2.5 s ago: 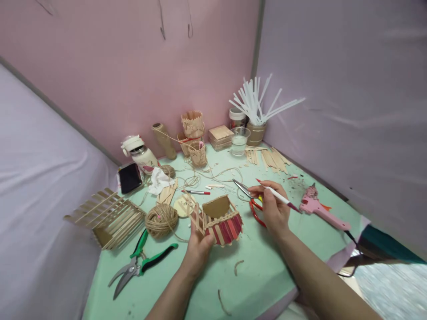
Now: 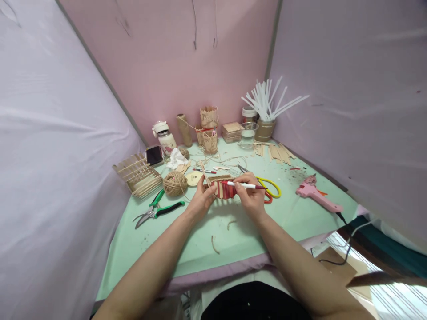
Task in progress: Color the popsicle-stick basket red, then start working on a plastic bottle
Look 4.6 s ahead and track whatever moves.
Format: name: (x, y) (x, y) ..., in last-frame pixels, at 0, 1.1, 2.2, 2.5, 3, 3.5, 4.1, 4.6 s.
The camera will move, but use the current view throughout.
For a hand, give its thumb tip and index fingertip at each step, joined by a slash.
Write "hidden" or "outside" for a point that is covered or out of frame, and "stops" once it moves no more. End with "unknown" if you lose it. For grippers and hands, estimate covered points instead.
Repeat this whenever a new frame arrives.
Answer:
right hand: (235, 181)/(233, 185) (235, 184)/(234, 191) (234, 185)/(233, 191) (233, 187)/(233, 195) (233, 188)/(234, 195) (234, 186)/(234, 193) stops

